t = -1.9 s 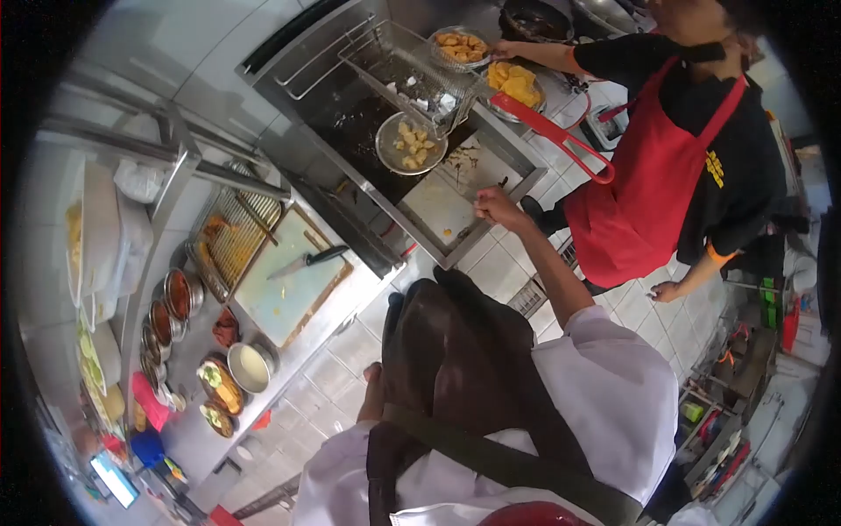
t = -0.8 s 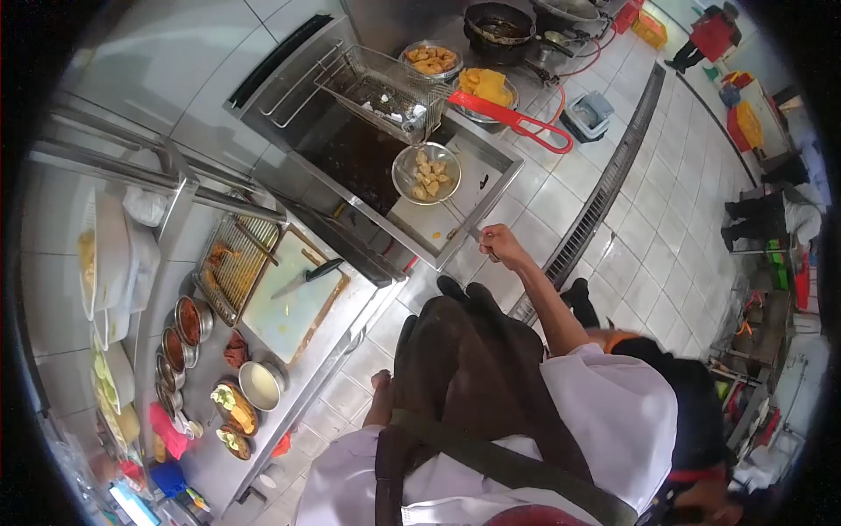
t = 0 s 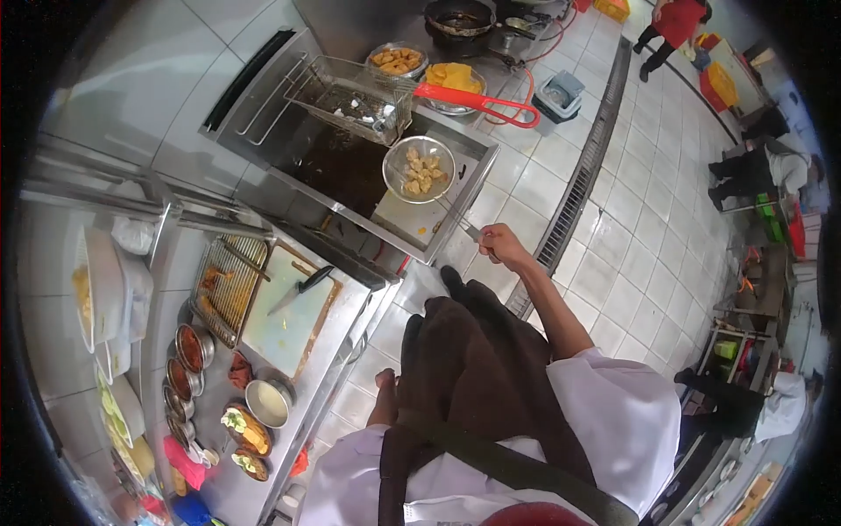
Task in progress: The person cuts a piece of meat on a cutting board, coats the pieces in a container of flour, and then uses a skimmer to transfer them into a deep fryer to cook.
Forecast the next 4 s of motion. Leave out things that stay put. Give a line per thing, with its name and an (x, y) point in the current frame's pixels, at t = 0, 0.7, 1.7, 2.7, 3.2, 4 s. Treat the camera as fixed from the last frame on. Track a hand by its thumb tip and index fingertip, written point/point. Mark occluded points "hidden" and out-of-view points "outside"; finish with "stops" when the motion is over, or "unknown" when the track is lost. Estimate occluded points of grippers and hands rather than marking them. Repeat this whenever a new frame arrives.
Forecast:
round wire mesh skimmer: (420, 171) (434, 157) (358, 158) (367, 177) (370, 168) (449, 140)
left hand: (397, 368)/(395, 372) (420, 344)/(420, 348) (461, 369)/(458, 374) (485, 370)/(488, 372) (473, 355)/(476, 354) (464, 350)/(468, 351)
right hand: (480, 235)/(484, 241) (522, 196)/(522, 198) (429, 146)/(434, 145) (427, 129)/(433, 126) (453, 143)/(453, 143) (551, 156)/(548, 157)

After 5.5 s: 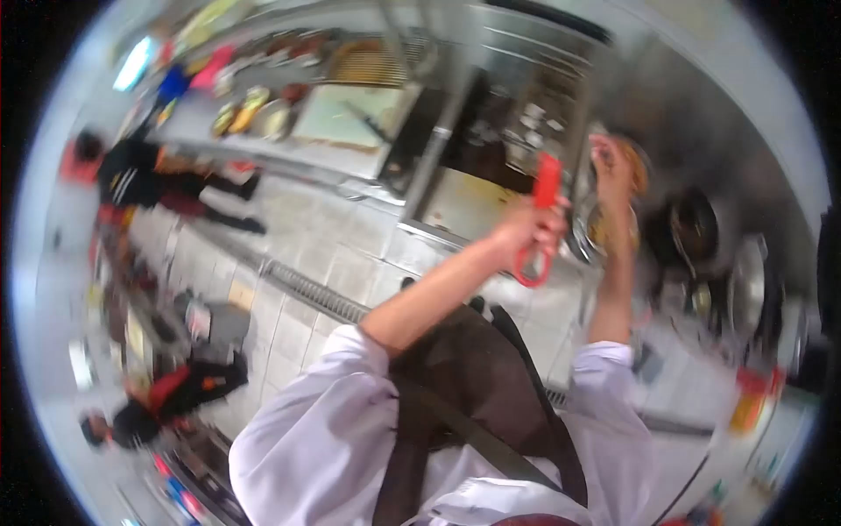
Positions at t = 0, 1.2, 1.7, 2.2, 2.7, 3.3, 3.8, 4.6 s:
fryer basket with red handle: (543, 125) (528, 120) (529, 147) (526, 151) (510, 165) stops
metal tongs: hidden (612, 75) (595, 49) hidden hidden hidden hidden hidden
left hand: (558, 214)/(561, 200) (508, 215)/(508, 211) (518, 224)/(517, 216) (513, 237)/(514, 234) (315, 321)/(327, 311) (237, 473)/(234, 469) (279, 484)/(283, 484) (176, 409)/(170, 408)
right hand: (595, 160)/(592, 144) (621, 61)/(627, 52) (617, 12)/(616, 4) (594, 40)/(600, 31) (323, 236)/(322, 212) (365, 347)/(376, 345) (200, 409)/(195, 407) (276, 409)/(280, 408)

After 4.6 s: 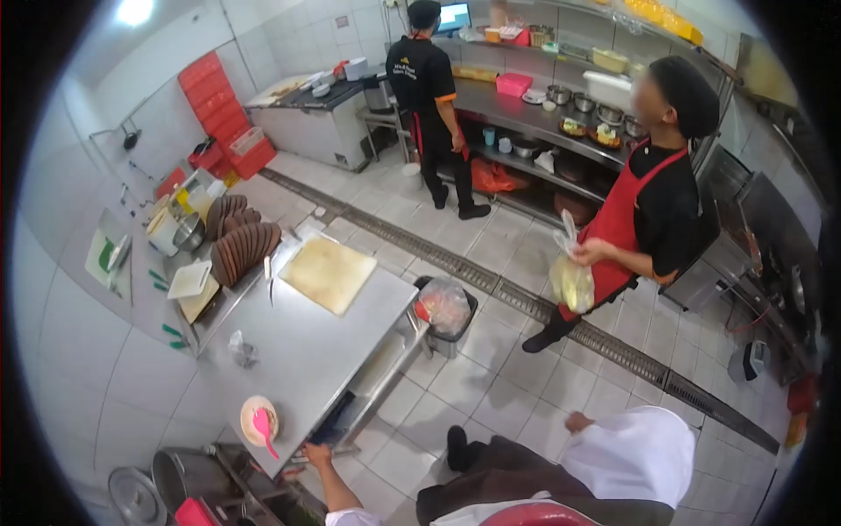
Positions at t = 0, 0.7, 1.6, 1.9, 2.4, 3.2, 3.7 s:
left hand: (324, 438)/(305, 434) (330, 434)/(324, 436) (336, 433)/(330, 433) (335, 433)/(329, 433) (329, 436)/(323, 437) (389, 450)/(396, 452) (680, 417)/(677, 417)
right hand: (570, 425)/(571, 424) (548, 471)/(549, 471) (545, 513)/(546, 512) outside outside (553, 518)/(555, 513) (681, 434)/(689, 420)

